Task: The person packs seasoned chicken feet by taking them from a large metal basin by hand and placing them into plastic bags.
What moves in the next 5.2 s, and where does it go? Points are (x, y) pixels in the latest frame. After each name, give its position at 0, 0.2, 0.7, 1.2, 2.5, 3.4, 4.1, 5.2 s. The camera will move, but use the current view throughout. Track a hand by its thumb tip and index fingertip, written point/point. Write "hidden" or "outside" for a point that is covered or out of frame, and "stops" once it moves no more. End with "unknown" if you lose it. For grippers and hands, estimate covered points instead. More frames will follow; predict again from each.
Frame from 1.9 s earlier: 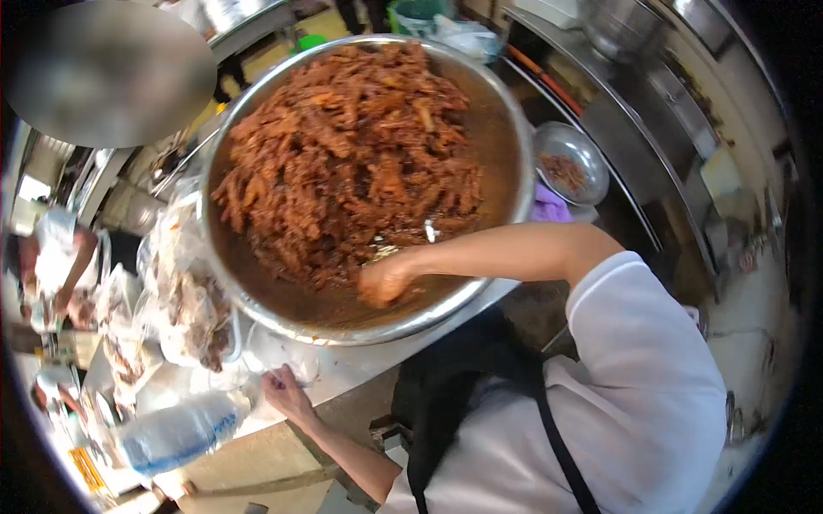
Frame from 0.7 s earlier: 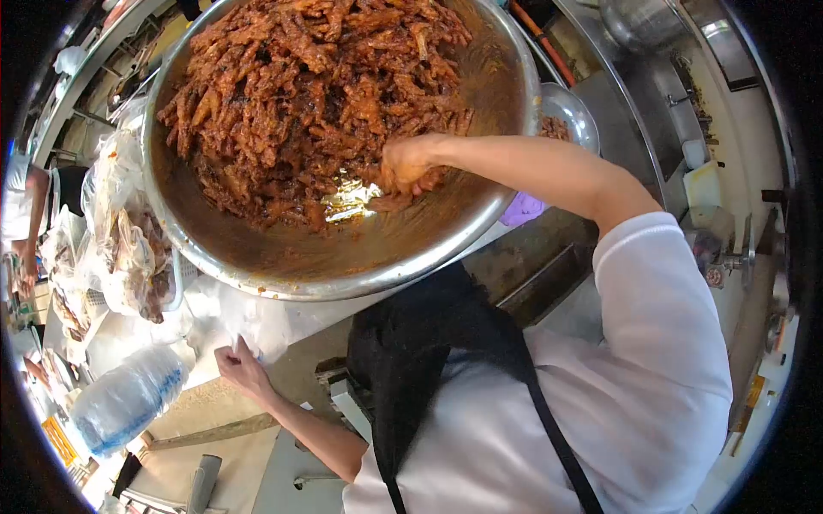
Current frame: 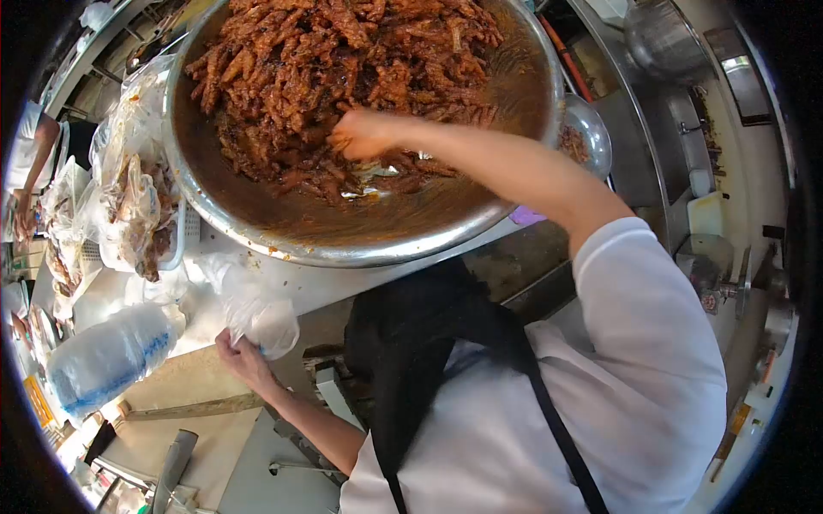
clear plastic bag: (257, 312) (250, 318) (237, 301) (224, 317) (128, 174) (201, 278) (202, 297) (234, 308)
left hand: (238, 335)/(237, 330) (240, 346)/(238, 341) (218, 327)/(213, 326) (206, 343)/(198, 338) (111, 184)/(107, 179) (211, 299)/(206, 303) (210, 330)/(216, 335) (226, 324)/(217, 326)
right hand: (355, 150)/(352, 149) (432, 164)/(429, 156) (354, 186)/(366, 173) (395, 194)/(391, 179) (413, 113)/(408, 111) (440, 137)/(425, 133) (420, 133)/(433, 130) (313, 159)/(328, 144)

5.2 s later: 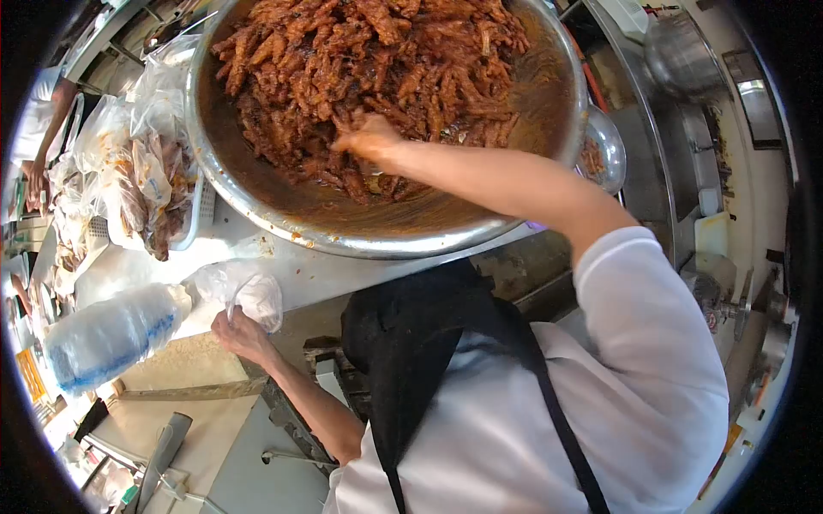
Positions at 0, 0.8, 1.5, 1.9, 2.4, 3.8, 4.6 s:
clear plastic bag: (244, 293) (251, 306) (249, 308) (238, 301) (232, 299) (230, 325) (161, 307)
handful of seasoned chicken feet: hidden (396, 175) (308, 187) (421, 187) (251, 294) (223, 325) (174, 319)
single seasoned chicken foot: hidden hidden hidden hidden hidden (221, 246) (175, 298)
left hand: (235, 309)/(226, 311) (229, 315)/(227, 316) (229, 326)/(217, 322) (214, 315)/(208, 309) (187, 312)/(179, 302) (188, 338)/(198, 328) (105, 308)/(116, 298)
right hand: (338, 149)/(353, 135) (402, 160)/(384, 158) (323, 196)/(314, 175) (432, 202)/(432, 189) (215, 290)/(227, 296) (231, 243)/(228, 239) (180, 297)/(167, 284)

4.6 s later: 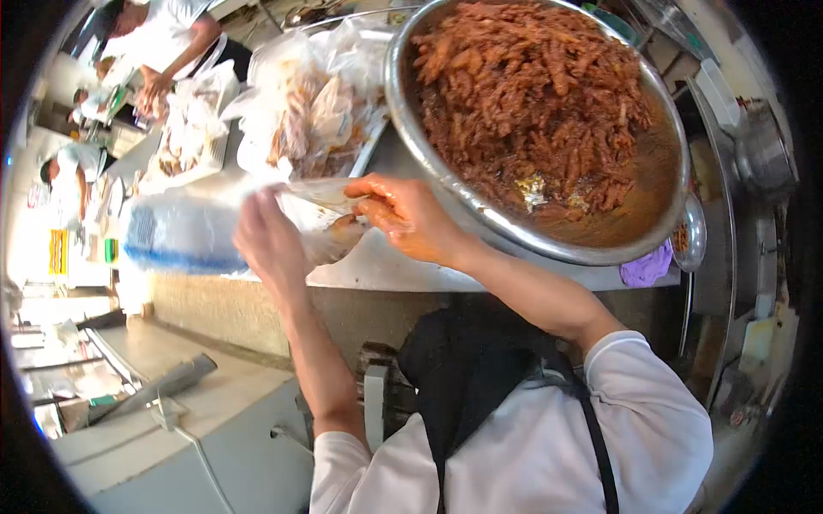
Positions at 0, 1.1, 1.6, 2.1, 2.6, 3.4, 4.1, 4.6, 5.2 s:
clear plastic bag: (319, 221) (327, 108) stops
clear plastic bag: hidden hidden hidden hidden (208, 337) (386, 298) (385, 241) (383, 245) (387, 238)
left hand: (263, 189)/(274, 189) (311, 265)/(308, 258) (153, 215)/(122, 221) (114, 243)/(101, 241) (161, 351)/(141, 340) (358, 248)/(357, 251) (369, 208)/(337, 204) (377, 261)/(366, 253) (391, 233)/(376, 228)
right hand: (368, 213)/(354, 198) (575, 176)/(572, 167) (570, 171)/(563, 169) (706, 179)/(705, 177) (576, 138)/(563, 147) (566, 222)/(563, 217) (552, 212)/(543, 208) (534, 226)/(525, 219) (702, 199)/(704, 199)

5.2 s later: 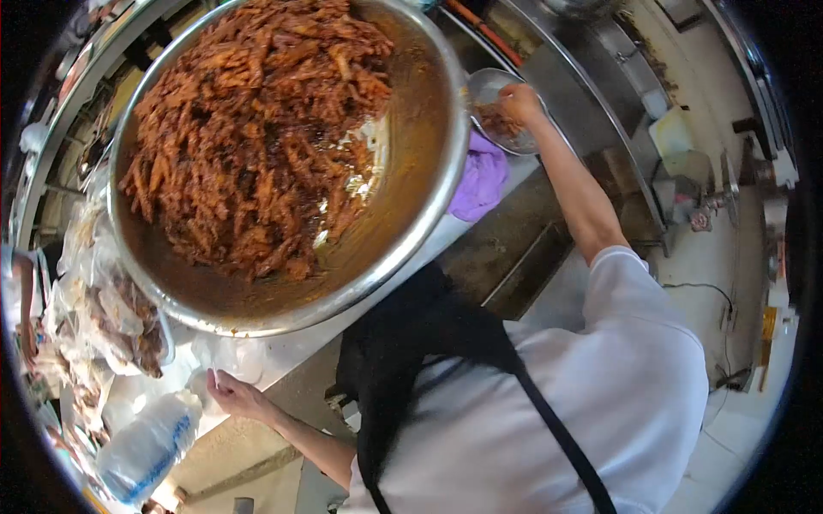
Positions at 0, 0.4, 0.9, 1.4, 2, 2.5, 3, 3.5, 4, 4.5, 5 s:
clear plastic bag: (231, 356) (232, 347) (249, 377) (241, 384) (207, 384) (144, 374) (100, 283) (120, 302) stops
clear plastic bag: hidden hidden hidden hidden hidden hidden hidden hidden (124, 506) (160, 503) (249, 376)
handful of seasoned chicken feet: hidden hidden (330, 162) (370, 191) (213, 386) (172, 397) hidden hidden hidden hidden hidden
handful of seasoned chicken feet: hidden hidden hidden hidden hidden hidden hidden hidden (356, 148) (306, 168) (333, 147)
left hand: (214, 375)/(207, 374) (220, 359)/(208, 361) (239, 409)/(236, 411) (218, 412)/(215, 407) (199, 416)/(191, 410) (97, 399)/(97, 387) (114, 250)/(110, 240) (118, 484)/(118, 493) unknown
right hand: (503, 76)/(506, 74) (369, 146)/(367, 137) (338, 150)/(329, 143) (378, 195)/(367, 185) (192, 395)/(207, 397) (120, 349)/(123, 345) (313, 204)/(299, 204) (351, 151)/(345, 140) (364, 155)/(355, 150) (294, 176)/(312, 171) (309, 132)/(311, 151)

